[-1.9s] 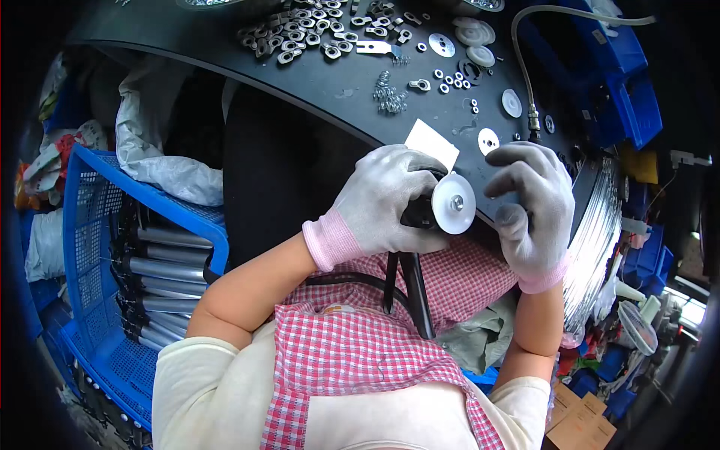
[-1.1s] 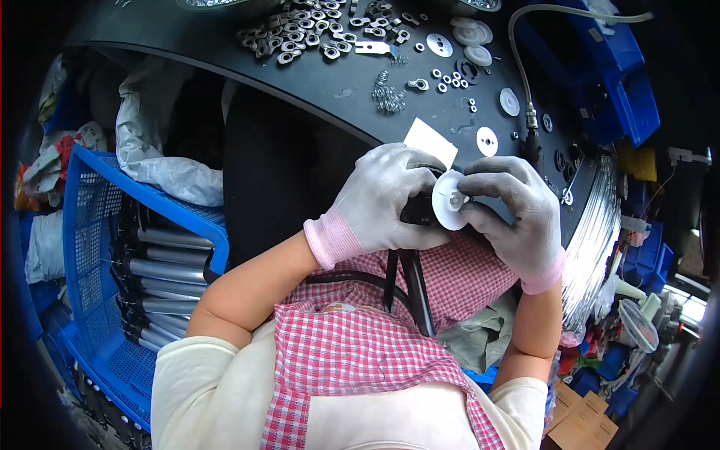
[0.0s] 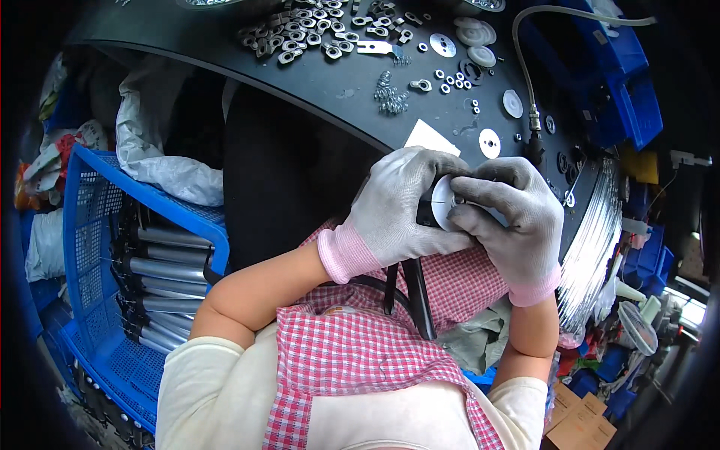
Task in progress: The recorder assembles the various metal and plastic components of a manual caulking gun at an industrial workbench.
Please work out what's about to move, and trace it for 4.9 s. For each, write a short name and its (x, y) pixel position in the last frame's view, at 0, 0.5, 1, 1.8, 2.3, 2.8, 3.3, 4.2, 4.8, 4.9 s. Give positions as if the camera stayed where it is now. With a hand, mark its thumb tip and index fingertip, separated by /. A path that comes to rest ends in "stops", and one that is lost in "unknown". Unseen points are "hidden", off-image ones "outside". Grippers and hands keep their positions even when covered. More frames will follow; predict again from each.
black caulking gun frame with plunger rod: (425, 214) (425, 213) (421, 215) (419, 212) (423, 209) (429, 192) (419, 204) (618, 229) (532, 178) (507, 187)
small steel nut: (458, 201) (458, 201) (457, 206) (456, 200) (456, 195) (455, 169) (445, 190) hidden hidden hidden
left hand: (464, 240)/(456, 175) (463, 240)/(456, 173) (437, 236)/(446, 169) (442, 238)/(442, 167) (440, 235)/(439, 157) (443, 219)/(441, 134) (441, 223)/(432, 163) (382, 247)/(359, 253) (359, 256)/(338, 259) (399, 241)/(377, 248)
right hand: (458, 212)/(463, 181) (458, 214)/(466, 187) (504, 193)/(484, 171) (469, 216)/(498, 147) (472, 232)/(467, 204) (536, 224)/(508, 172) (383, 258)/(395, 204) (566, 246)/(571, 250) (477, 221)/(504, 216) (462, 250)/(489, 247)

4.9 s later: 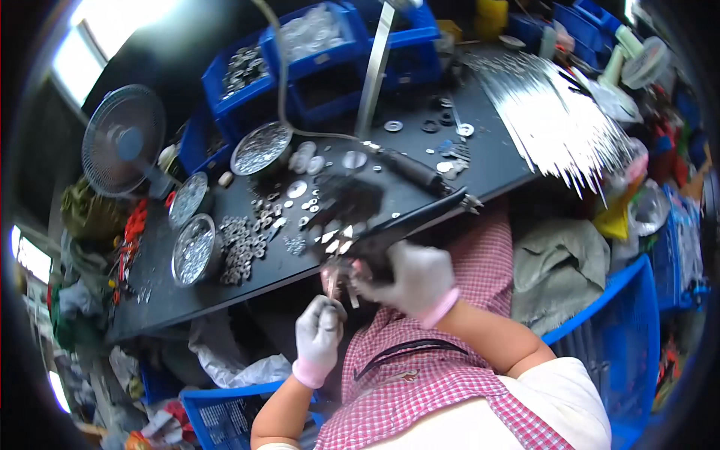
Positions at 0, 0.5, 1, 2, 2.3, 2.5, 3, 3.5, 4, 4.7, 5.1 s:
black caulking gun frame with plunger rod: (347, 219) (483, 219) (297, 185) (410, 272) (429, 321) (368, 310) (357, 302) (421, 286) (442, 284) (434, 272) (301, 307)
aluminium barrel tube: hidden (616, 325) (570, 342) (668, 227) (604, 130) (624, 131) (623, 143) (557, 205) (575, 233) (538, 220) (411, 163)
left hand: (331, 303)/(340, 316) (440, 249)/(437, 267) (300, 248)/(272, 243) (367, 307)/(370, 316) (366, 336)/(358, 338) (326, 337)/(325, 346) (320, 330)/(306, 335) (362, 316)/(356, 310) (379, 300)/(369, 302) (446, 278)/(444, 200) (319, 305)/(290, 257)
right hand: (361, 273)/(383, 250) (510, 308)/(527, 292) (550, 343)/(560, 332) unknown

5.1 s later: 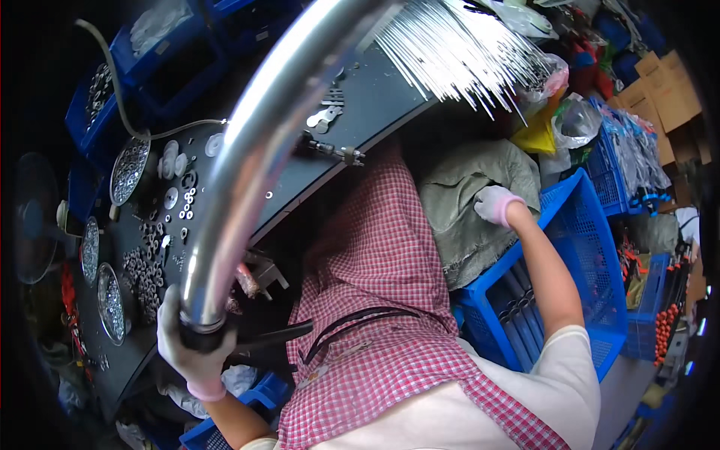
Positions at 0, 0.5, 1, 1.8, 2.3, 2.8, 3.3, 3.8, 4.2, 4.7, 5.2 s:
black caulking gun frame with plunger rod: (205, 336) (223, 372) (242, 348) (208, 355) (200, 338) (188, 330) (189, 308) (186, 308) (187, 304) (197, 290) (175, 338)
aluminium barrel tube: (257, 141) (254, 200) (340, 231) (315, 272) (284, 268) (284, 259) (288, 239) (293, 239) (288, 237) (266, 229) (247, 265)
black ribbed end cap: hidden hidden (501, 165) (442, 175) (418, 165) (403, 178) (404, 172) (414, 174) (412, 170) (402, 138) (416, 160)
left hand: (222, 326)/(173, 290) (238, 366)/(195, 337) (260, 349)/(230, 313) (226, 372)/(217, 332) (220, 351)/(209, 307) (207, 345)/(198, 300) (206, 315)/(191, 273) (207, 313)/(191, 276) (207, 308)/(189, 271) (206, 301)/(186, 242) (184, 336)/(147, 288)
right hand: (476, 204)/(481, 207) (471, 180)/(477, 174) (515, 152)/(497, 150) (454, 227)/(431, 154) (414, 158)/(386, 135) (416, 201)/(377, 145) (397, 170)/(387, 169) (406, 201)/(398, 168) (414, 213)/(390, 142) (421, 169)/(395, 106) (402, 117)/(375, 132)

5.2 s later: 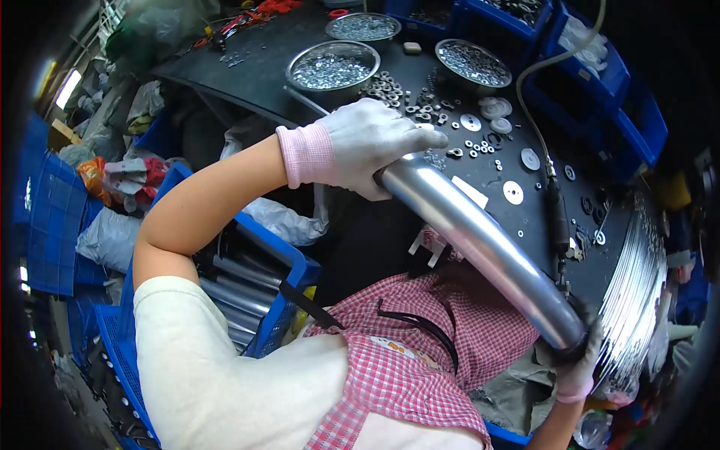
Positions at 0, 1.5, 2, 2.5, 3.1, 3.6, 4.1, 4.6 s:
black caulking gun frame with plunger rod: (382, 175) (190, 292) (184, 319) (172, 346) (173, 339) (162, 340) (157, 346) (157, 340)
aluminium barrel tube: (489, 247) (248, 311) (239, 335) (225, 371) (228, 356) (218, 364) (213, 366) (212, 362)
black ribbed end cap: (576, 341) (298, 325) (285, 342) (270, 387) (271, 367) (268, 383) (262, 380) (259, 377)
left hand: (382, 183)/(445, 140) (203, 296)/(209, 299) (198, 315)/(185, 331) (190, 350)/(178, 357) (186, 336)/(175, 352) (170, 338)/(171, 345) (164, 343)/(165, 351) (163, 340)/(164, 348)
right hand: (606, 323)/(583, 302) (275, 328)/(247, 309) (470, 192)/(436, 145) (403, 114)/(393, 103) (360, 131)/(355, 126) (366, 117)/(359, 116) (407, 135)/(400, 136) (404, 148)/(396, 140)

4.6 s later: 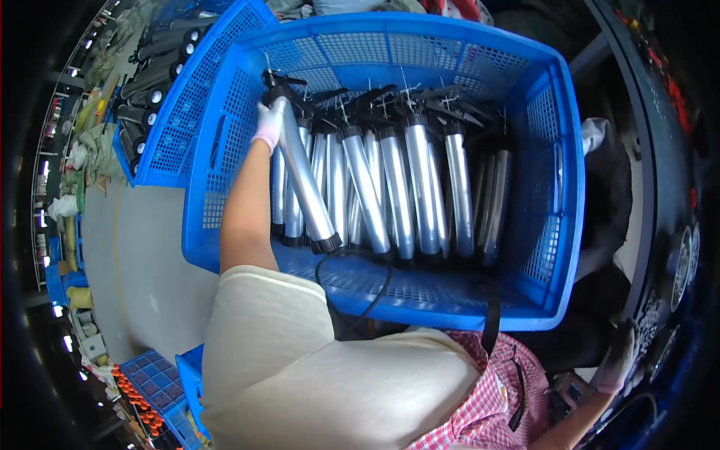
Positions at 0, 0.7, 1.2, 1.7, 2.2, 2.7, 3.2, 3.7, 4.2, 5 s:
black caulking gun frame with plunger rod: (276, 88) (277, 118) (292, 105) (318, 111) (305, 114) hidden hidden hidden hidden hidden
aluminium barrel tube: (300, 172) (297, 188) (304, 185) (312, 186) (308, 190) hidden hidden hidden hidden hidden
black ribbed end cap: (326, 244) (316, 245) (318, 249) (311, 247) (309, 248) hidden hidden hidden hidden hidden
black caulking gun handle frame: hidden hidden hidden hidden hidden hidden hidden (638, 322) (629, 323) (607, 400)
left hand: (284, 97)/(269, 99) (295, 145)/(264, 132) (311, 150)/(277, 125) (330, 156)/(312, 135) (341, 157)/(327, 144) (560, 193)/(561, 191) (585, 202)/(593, 199) (629, 344)/(625, 332) (627, 319)/(636, 311) (594, 407)/(605, 406)
right hand: (625, 338)/(627, 324) (617, 333)/(616, 321) (620, 321)/(618, 311) (619, 323)/(616, 312) (601, 325)/(601, 313) (565, 347)/(578, 340) (568, 346)/(580, 342) (612, 346)/(610, 326) (624, 366)/(629, 362) (587, 407)/(585, 411)

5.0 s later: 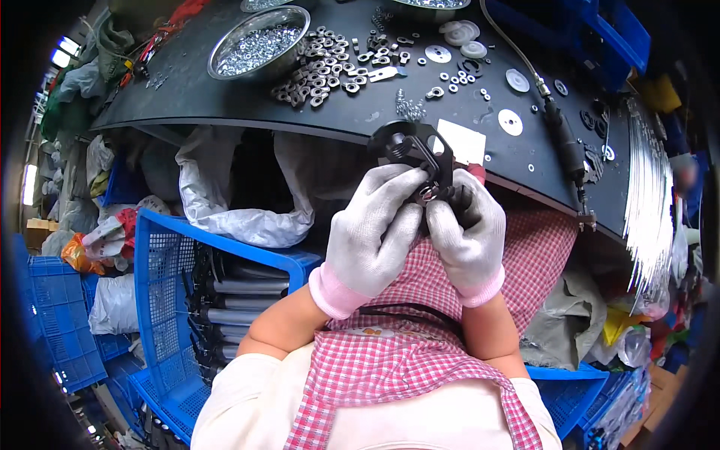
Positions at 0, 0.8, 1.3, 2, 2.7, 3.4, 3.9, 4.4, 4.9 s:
black caulking gun handle frame: (414, 163) (403, 165) (401, 166) (396, 169) (394, 173) (401, 173) (393, 162) (410, 169) (363, 150)
small coil spring: (426, 192) (420, 197) (416, 192) (402, 204) (396, 214) (408, 209) (402, 193) hidden hidden
flat metal release plate: hidden hidden hidden hidden (589, 167) (423, 224) (408, 233) (419, 211) (380, 188)
left hand: (408, 206)/(417, 172) (398, 207)/(409, 176) (395, 207)/(406, 177) (390, 214)/(394, 186) (380, 212)/(393, 192) (386, 209)/(404, 194) (378, 197)/(395, 183) (405, 206)/(414, 190) (389, 220)/(367, 164)
right hand: (424, 205)/(435, 203) (419, 204)/(427, 215) (420, 205)/(421, 213) (412, 216)/(406, 207) (590, 183)/(587, 164) (428, 227)/(438, 215) (412, 227)/(410, 235) (418, 219)/(415, 218) (414, 79)/(415, 71)

